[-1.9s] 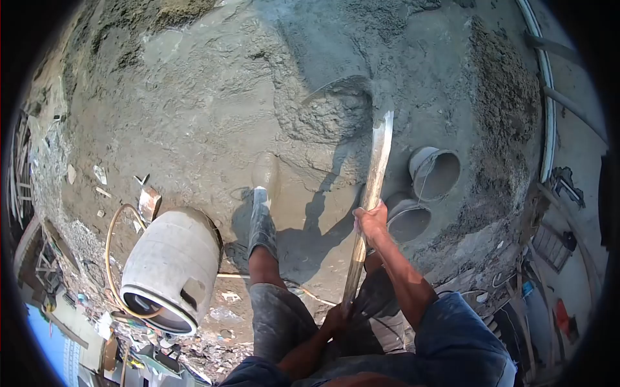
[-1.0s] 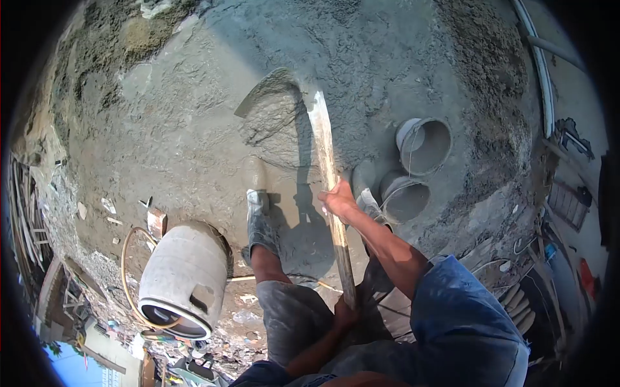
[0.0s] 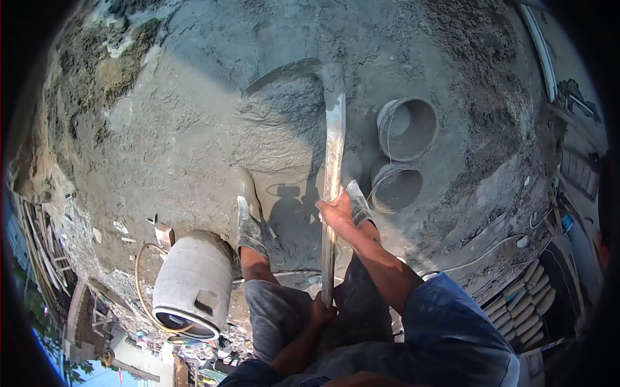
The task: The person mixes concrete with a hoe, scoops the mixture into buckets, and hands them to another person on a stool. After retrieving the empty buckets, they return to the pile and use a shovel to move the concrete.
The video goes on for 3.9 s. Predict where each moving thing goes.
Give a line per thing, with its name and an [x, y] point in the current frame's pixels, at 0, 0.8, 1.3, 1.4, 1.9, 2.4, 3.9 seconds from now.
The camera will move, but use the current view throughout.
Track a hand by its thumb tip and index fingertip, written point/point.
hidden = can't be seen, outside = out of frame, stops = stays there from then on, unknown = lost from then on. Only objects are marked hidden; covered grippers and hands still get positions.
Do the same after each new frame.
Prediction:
wooden-handled hoe: [333, 169] [327, 174] [352, 184] [386, 204] [534, 312] [390, 210] [373, 198]
left hand: [337, 302]/[328, 292] [308, 330]/[302, 315] [365, 354]/[344, 318] outside/[383, 328] unknown
right hand: [319, 198]/[327, 187] [330, 146]/[343, 144] [327, 146]/[331, 146] [346, 141]/[353, 143] [510, 222]/[508, 225] [388, 189]/[397, 189] [335, 131]/[342, 132]

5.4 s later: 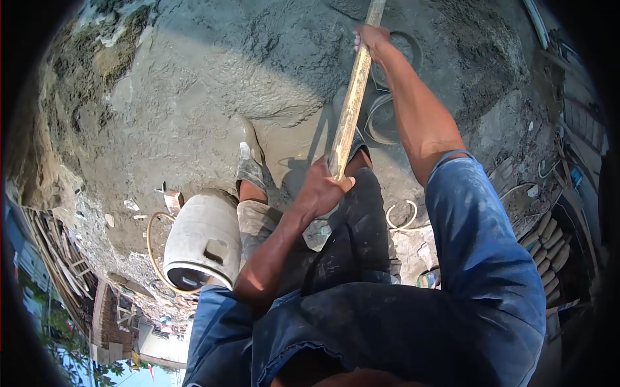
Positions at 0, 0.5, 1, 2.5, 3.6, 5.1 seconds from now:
wooden-handled hoe: [366, 48] [324, 117] [473, 198] [303, 106] [265, 42] [454, 234]
left hand: [349, 176]/[340, 166] [315, 239]/[305, 214] [506, 356]/[522, 299] [281, 245]/[274, 233] [315, 157]/[307, 146] [409, 363]/[412, 310]
right hand: [355, 31]/[356, 34] [315, 83]/[319, 85] [423, 130]/[420, 133] [289, 107]/[296, 104] [256, 25]/[261, 27] [440, 185]/[439, 188]

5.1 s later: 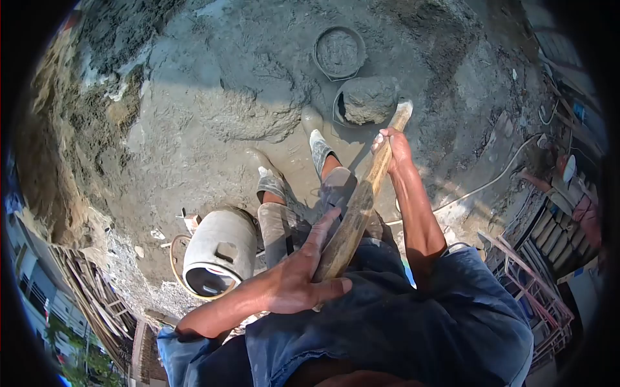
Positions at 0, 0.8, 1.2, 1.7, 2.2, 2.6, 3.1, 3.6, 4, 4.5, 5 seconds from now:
wooden-handled hoe: [386, 150] [332, 147] [284, 68] [290, 111] [362, 108] [377, 154] [351, 165] [252, 114] [235, 102] [301, 81] [371, 94]
left hand: [347, 281]/[337, 218] [258, 267]/[256, 258] [288, 157]/[282, 152] [289, 178]/[284, 167] [442, 251]/[418, 167] [298, 293]/[295, 233] [243, 235]/[243, 224] [270, 218]/[267, 216] [258, 173]/[262, 173] [275, 152]/[322, 141] [358, 265]/[360, 238]
right hand: [382, 127]/[384, 130] [299, 155]/[303, 152] [261, 58]/[263, 60] [271, 101]/[273, 102] [338, 93]/[339, 94] [371, 128]/[373, 131] [328, 158]/[329, 161] [221, 120]/[225, 120] [211, 118]/[214, 119] [264, 87]/[268, 85] [344, 77]/[348, 77]

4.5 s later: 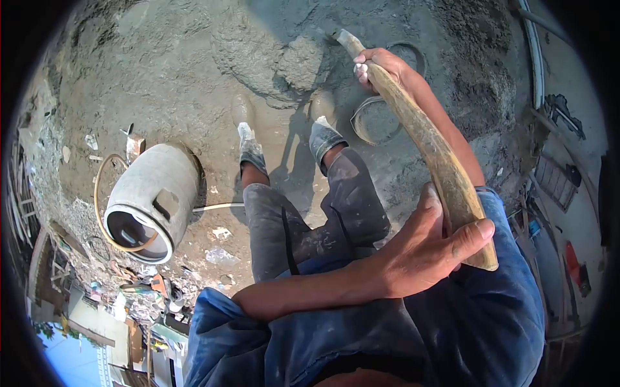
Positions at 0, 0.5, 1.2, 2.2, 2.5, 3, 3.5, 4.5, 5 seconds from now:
wooden-handled hoe: [380, 77] [451, 152] [338, 80] outside stops
cement-coated bucket with wire handle: [407, 61] [407, 61] [407, 61] [407, 61] [407, 61] [406, 79] [401, 86] [284, 160] [276, 182]
cement-coated bucket with wire handle: [377, 120] [377, 120] [377, 120] [377, 120] [377, 120] [389, 122] [386, 123] [390, 203] [422, 188]
left hand: [491, 227]/[464, 204] [405, 319]/[405, 290] [257, 242]/[261, 212] outside [361, 73]/[356, 77] [426, 68]/[424, 76] [428, 61]/[429, 64] [260, 166]/[262, 192] [235, 202]/[250, 225]
right hand: [356, 57]/[359, 58] [445, 121]/[445, 122] [362, 69]/[362, 74] [383, 147]/[380, 144] [357, 130]/[355, 127] [401, 137]/[399, 139] [381, 136]/[372, 141] [414, 217]/[411, 222] [448, 212]/[441, 212]

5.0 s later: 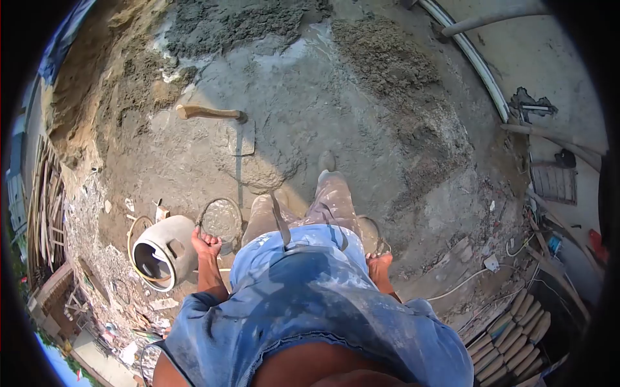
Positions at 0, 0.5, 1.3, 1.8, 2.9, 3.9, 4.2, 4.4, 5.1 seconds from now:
cement-coated bucket with wire handle: [220, 222] [263, 144] [215, 58] [166, 93] [130, 178] [90, 234] [81, 243] [77, 245] [73, 260]
cement-coated bucket with wire handle: [369, 237] [406, 149] [368, 43] [310, 12] [107, 110] [76, 163] [71, 172] [65, 180] [58, 210]
left hand: [196, 225]/[201, 238] [233, 155]/[240, 163] [188, 64]/[195, 66] [146, 108]/[154, 105] [121, 195]/[119, 190] [86, 245]/[84, 242] [77, 254]/[75, 252] [74, 257]/[73, 254] [71, 268]/[69, 266]
right hand: [387, 249]/[381, 251] [433, 155]/[428, 158] [384, 37]/[384, 41] outside/[322, 2] [89, 105]/[90, 105] [64, 166]/[66, 162] [58, 174]/[60, 174] [53, 181]/[54, 182] [48, 211]/[49, 213]

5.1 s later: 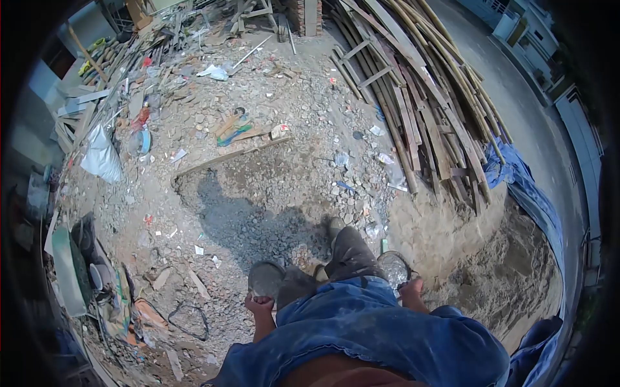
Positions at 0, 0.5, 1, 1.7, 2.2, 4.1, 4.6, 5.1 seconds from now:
cement-coated bucket with wire handle: [266, 281] [260, 191] [261, 127] [250, 64] [250, 50] [202, 29] [191, 25] [193, 18]
cement-coated bucket with wire handle: [392, 270] [377, 166] [358, 105] [331, 56] [317, 30] [259, 16] [244, 13] [230, 10]
left hand: [250, 292]/[254, 299] [238, 199]/[243, 204] [244, 133]/[247, 135] [235, 67]/[239, 66] [237, 52]/[241, 51] [195, 32]/[197, 30] [183, 26]/[184, 26] [185, 19]/[185, 19]
right hand: [417, 276]/[410, 276] [399, 164]/[395, 169] [377, 98]/[374, 103] [345, 52]/[343, 54] [327, 26]/[327, 27] [265, 11]/[265, 13] [240, 18]/[242, 22] [230, 8]/[229, 12]

